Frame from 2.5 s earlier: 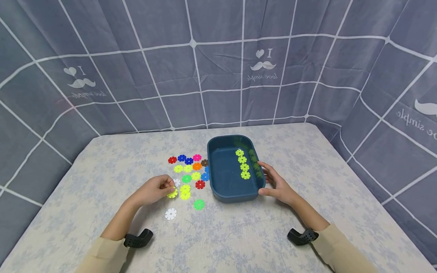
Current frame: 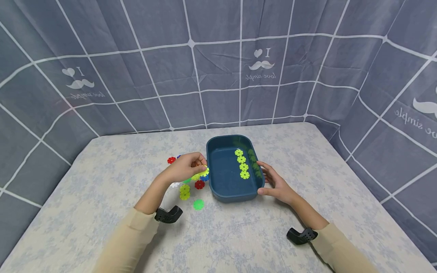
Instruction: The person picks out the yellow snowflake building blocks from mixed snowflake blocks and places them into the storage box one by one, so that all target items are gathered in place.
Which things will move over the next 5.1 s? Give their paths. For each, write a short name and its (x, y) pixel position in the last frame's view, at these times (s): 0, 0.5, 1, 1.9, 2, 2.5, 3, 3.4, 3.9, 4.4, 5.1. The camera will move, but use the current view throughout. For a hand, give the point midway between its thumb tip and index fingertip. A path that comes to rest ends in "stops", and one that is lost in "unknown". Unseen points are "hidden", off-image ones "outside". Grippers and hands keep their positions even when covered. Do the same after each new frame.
yellow snowflake block: (204, 171) (212, 169) (221, 169) (236, 171) (236, 171) (244, 174) (246, 178) (246, 182) (249, 185) stops
left hand: (203, 169) (211, 166) (220, 165) (235, 167) (236, 167) (242, 171) (243, 175) (242, 179) (245, 185) stops

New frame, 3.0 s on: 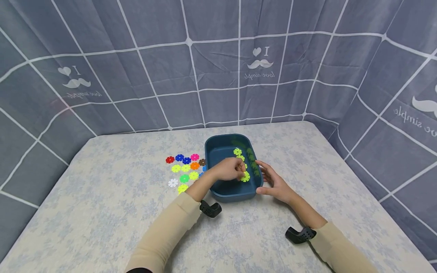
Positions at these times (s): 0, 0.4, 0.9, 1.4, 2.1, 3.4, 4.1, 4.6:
left hand: (242, 175) (241, 179) (244, 185) (245, 183) (244, 182) (231, 168) (218, 162) (204, 162)

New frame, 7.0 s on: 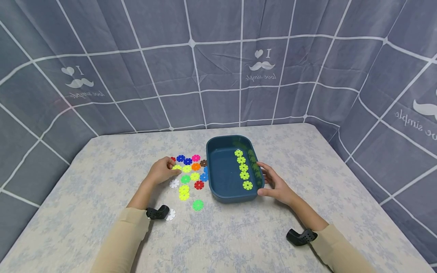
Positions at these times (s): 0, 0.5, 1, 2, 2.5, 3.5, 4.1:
yellow snowflake block: (177, 168) (176, 168) (182, 162) (198, 152) (204, 149) (224, 146) (233, 146)
left hand: (174, 169) (172, 165) (179, 159) (194, 149) (201, 146) (221, 142) (230, 142)

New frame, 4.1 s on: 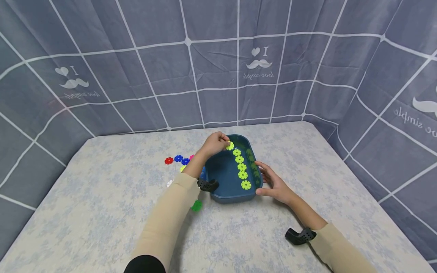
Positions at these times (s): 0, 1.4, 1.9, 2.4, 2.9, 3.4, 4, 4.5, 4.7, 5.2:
yellow snowflake block: (230, 146) (228, 154) stops
left hand: (227, 142) (226, 153) (225, 154) (226, 151) (229, 148) (225, 145) (210, 141) (198, 147) (195, 149) (189, 154)

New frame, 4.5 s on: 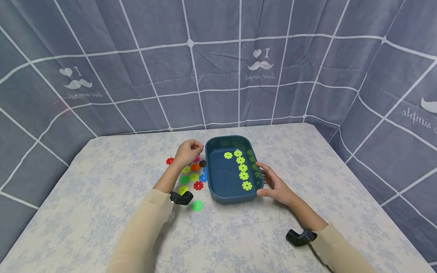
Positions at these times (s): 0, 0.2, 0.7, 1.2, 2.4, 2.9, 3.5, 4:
yellow snowflake block: (186, 170) (186, 170) (186, 170) (186, 170) (186, 168) (185, 167) (185, 164) (189, 159)
left hand: (200, 148) (196, 150) (190, 154) (185, 160) (183, 169) (181, 166) (180, 162) (185, 157)

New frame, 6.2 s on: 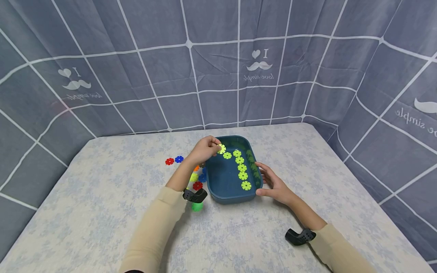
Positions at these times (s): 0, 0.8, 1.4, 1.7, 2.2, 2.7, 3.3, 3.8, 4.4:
yellow snowflake block: (221, 149) (229, 145) (233, 155) (233, 159) (232, 161) stops
left hand: (218, 146) (225, 143) (231, 152) (230, 156) (228, 159) (228, 161) (228, 162) (227, 159) (229, 150)

